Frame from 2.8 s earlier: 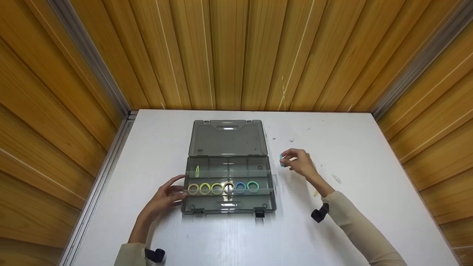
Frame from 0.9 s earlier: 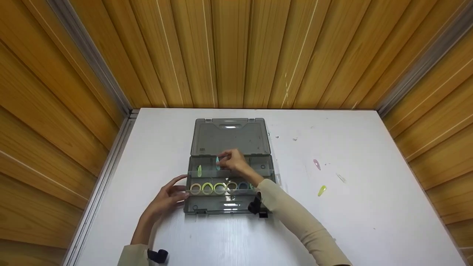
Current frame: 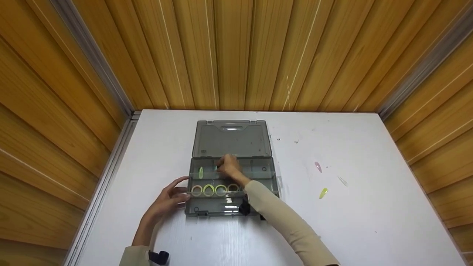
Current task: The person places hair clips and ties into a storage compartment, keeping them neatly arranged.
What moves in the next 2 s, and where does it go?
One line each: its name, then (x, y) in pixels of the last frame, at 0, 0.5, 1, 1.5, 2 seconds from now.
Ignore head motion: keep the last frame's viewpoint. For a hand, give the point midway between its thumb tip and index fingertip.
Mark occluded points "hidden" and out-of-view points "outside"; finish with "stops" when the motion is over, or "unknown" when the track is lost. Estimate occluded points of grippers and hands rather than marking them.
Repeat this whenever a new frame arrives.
right hand: (221, 171) (223, 170) (227, 165) (243, 161) (272, 159)

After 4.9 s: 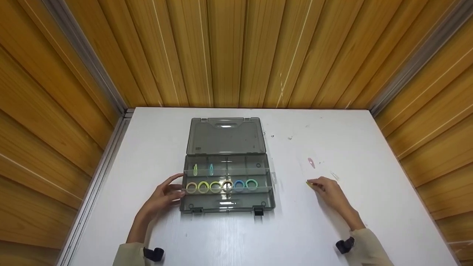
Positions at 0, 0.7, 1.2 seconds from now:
yellow hair clip: (309, 184) (300, 180) (282, 169)
right hand: (314, 187) (306, 179) (286, 168)

